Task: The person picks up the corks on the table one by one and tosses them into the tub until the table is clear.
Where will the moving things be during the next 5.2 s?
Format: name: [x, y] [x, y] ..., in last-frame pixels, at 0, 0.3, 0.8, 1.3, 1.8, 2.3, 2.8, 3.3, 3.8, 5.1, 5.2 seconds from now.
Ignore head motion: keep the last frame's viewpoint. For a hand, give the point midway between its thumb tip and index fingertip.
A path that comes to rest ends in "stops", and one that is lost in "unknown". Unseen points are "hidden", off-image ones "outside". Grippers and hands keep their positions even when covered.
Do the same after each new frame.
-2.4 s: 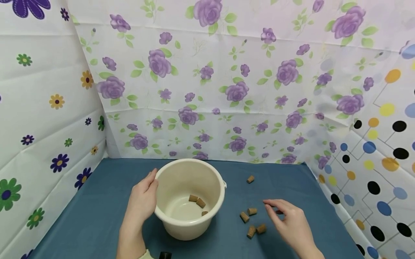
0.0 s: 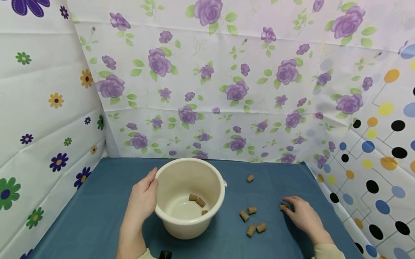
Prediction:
brown cork: [284, 208] [283, 207] [284, 207] [282, 207] [281, 207] [279, 206] [272, 200] [259, 191] [248, 182] [220, 177] [220, 177]
right hand: [277, 203] [275, 204] [277, 207] [276, 207] [274, 206] [272, 204] [265, 198] [254, 188] [243, 181] [215, 176] [215, 176]

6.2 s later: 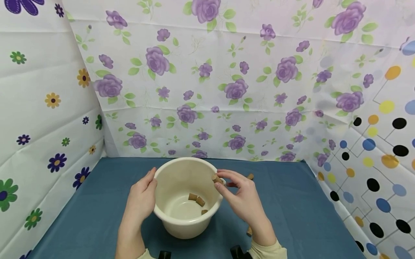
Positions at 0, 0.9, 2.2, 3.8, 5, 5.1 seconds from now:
brown cork: [217, 179] [213, 181] [210, 183] [208, 185] [172, 217] [172, 217]
right hand: [212, 177] [209, 178] [205, 181] [203, 183] stops

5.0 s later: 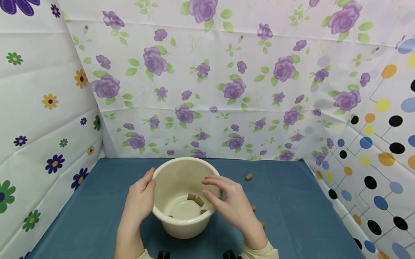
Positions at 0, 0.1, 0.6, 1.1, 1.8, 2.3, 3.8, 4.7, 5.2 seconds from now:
right hand: [199, 185] [199, 185] [200, 186] [200, 186] [209, 186] [215, 186] [231, 196] [237, 203] [239, 204]

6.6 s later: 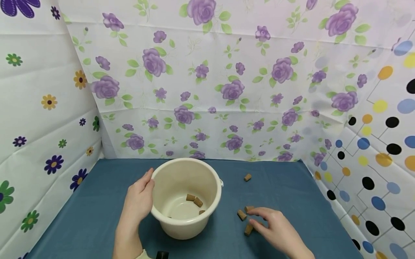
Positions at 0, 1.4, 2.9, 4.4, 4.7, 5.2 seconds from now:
right hand: [242, 215] [246, 221] [248, 221] [254, 226] stops

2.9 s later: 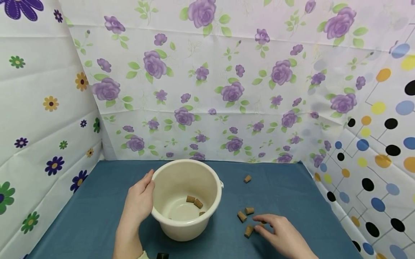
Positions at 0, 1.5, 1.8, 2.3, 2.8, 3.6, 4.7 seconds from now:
brown cork: [259, 227] [259, 227] [258, 227] [259, 226] [261, 223] [258, 211] [243, 189]
right hand: [248, 222] [255, 228] [255, 227] [255, 227] [257, 225] [253, 211] [241, 190]

